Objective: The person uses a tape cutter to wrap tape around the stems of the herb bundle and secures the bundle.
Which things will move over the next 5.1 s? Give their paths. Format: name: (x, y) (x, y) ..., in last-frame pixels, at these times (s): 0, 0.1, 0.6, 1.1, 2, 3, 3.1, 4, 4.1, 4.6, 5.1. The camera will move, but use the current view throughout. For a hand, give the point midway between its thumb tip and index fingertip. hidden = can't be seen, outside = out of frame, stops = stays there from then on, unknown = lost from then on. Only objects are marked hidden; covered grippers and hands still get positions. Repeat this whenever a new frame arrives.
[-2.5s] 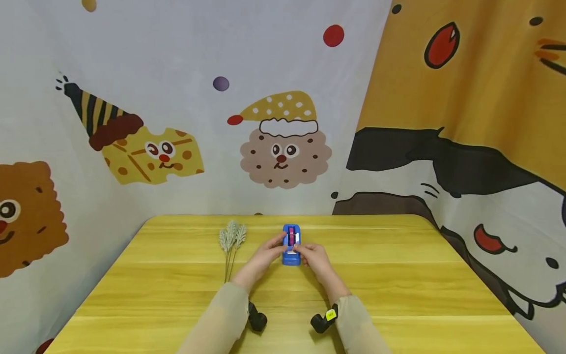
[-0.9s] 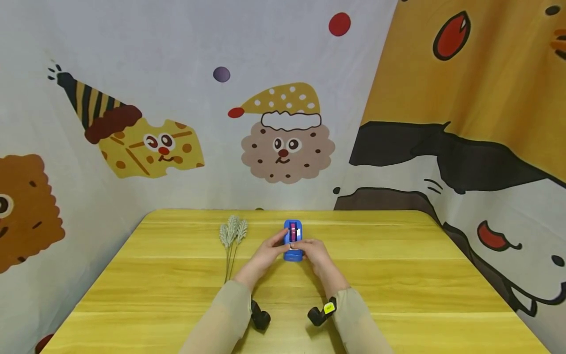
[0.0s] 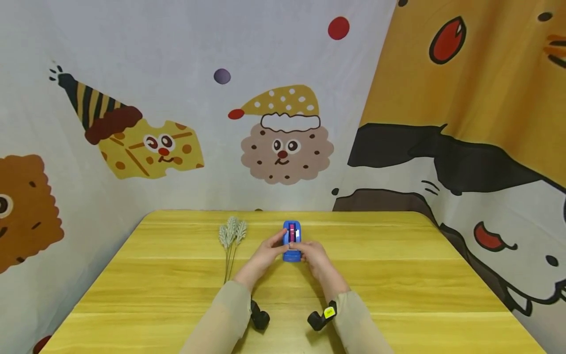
clear tape strip: hidden hidden (293, 247) (293, 249) (293, 252) (294, 257) (294, 258) (295, 265) (295, 266) stops
right hand: (292, 246) (292, 247) (292, 251) (293, 257) (294, 262) (295, 272) (295, 273) (295, 284) (295, 285) (296, 289) (296, 294)

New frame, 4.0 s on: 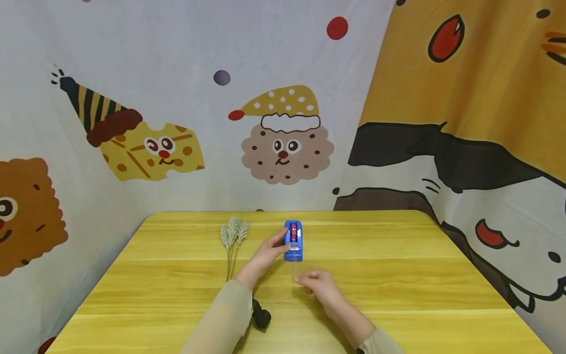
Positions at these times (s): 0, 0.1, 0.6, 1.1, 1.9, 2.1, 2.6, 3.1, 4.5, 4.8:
right hand: (297, 283) (297, 284) (298, 289) (297, 294) (297, 299) stops

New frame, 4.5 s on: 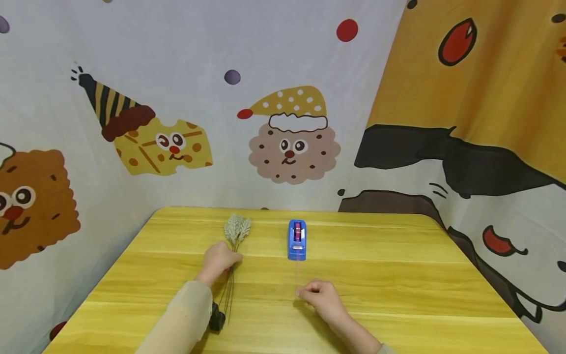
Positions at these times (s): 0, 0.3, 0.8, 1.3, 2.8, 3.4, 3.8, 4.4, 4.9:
pale green herb bundle: (233, 254) (232, 251) (232, 249) (230, 244) (285, 287) (294, 320) (301, 288) (309, 276) (311, 278)
left hand: (235, 263) (236, 259) (236, 252) (233, 244) (263, 287) (276, 312) (288, 290) (294, 280) (296, 283)
right hand: (300, 296) (299, 297) (299, 297) (299, 297) (303, 286) (301, 282) (301, 280) (303, 278) (302, 291)

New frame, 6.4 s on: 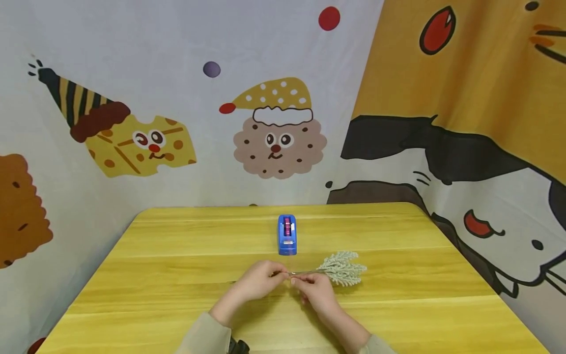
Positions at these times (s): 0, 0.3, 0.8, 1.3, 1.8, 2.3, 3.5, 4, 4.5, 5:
right hand: (292, 281) (292, 278) (293, 275) (294, 275) (291, 278) (290, 278) (311, 254) (304, 277) (304, 283) (303, 281)

